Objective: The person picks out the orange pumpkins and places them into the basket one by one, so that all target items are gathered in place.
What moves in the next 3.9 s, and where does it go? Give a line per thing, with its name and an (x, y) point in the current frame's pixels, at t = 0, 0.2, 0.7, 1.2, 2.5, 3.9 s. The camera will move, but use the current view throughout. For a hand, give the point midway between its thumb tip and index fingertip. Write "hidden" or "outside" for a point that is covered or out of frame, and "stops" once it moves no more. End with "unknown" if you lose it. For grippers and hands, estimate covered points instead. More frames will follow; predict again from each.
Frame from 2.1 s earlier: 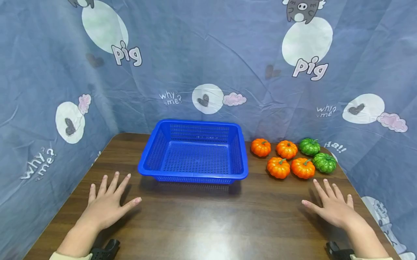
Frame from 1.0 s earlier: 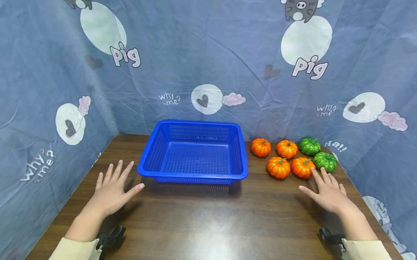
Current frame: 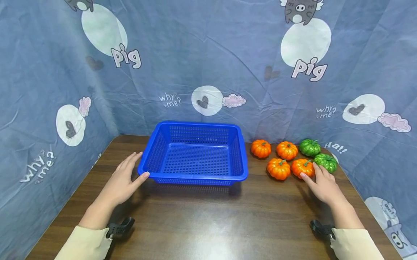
small orange pumpkin: (303, 168) (303, 168) (303, 168) (303, 169) (297, 164) (262, 158)
right hand: (300, 167) (300, 166) (299, 165) (299, 165) (293, 159) (257, 154)

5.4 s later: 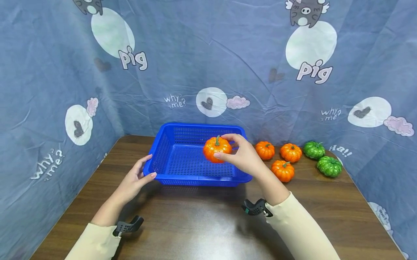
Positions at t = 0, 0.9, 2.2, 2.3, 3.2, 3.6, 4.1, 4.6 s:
small orange pumpkin: (217, 149) (193, 146) (177, 162) stops
right hand: (212, 146) (187, 142) (169, 157) (169, 159) (173, 161) (173, 161) (174, 162) (176, 156)

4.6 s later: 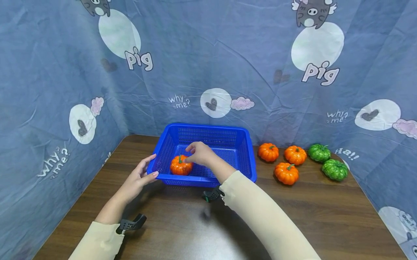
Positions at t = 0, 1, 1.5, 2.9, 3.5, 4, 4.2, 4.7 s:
right hand: (180, 156) (200, 154) (215, 151) (267, 163) (282, 169) stops

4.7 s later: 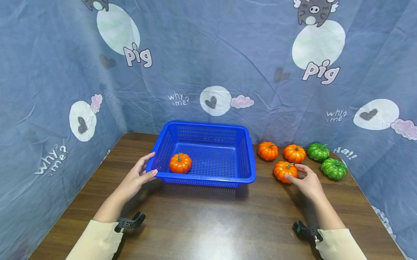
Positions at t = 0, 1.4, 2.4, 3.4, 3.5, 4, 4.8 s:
small orange pumpkin: (285, 172) (286, 170) (284, 162) (268, 159) (267, 158) (257, 154) (231, 147)
right hand: (283, 169) (282, 168) (280, 160) (265, 157) (263, 155) (253, 151) (227, 145)

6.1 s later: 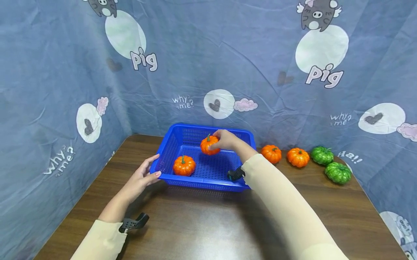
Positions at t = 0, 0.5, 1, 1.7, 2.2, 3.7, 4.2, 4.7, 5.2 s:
small orange pumpkin: (210, 145) (207, 149) (205, 152) stops
right hand: (205, 142) (202, 146) (200, 149) (201, 148) (211, 144) (240, 146) (252, 150) (262, 155) (268, 157)

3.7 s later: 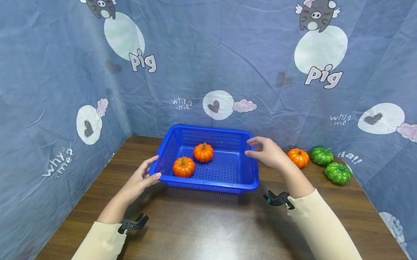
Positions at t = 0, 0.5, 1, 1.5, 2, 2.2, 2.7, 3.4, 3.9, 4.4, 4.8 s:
right hand: (240, 147) (251, 151) (261, 156) (267, 157) (270, 155) (270, 154) (266, 152) stops

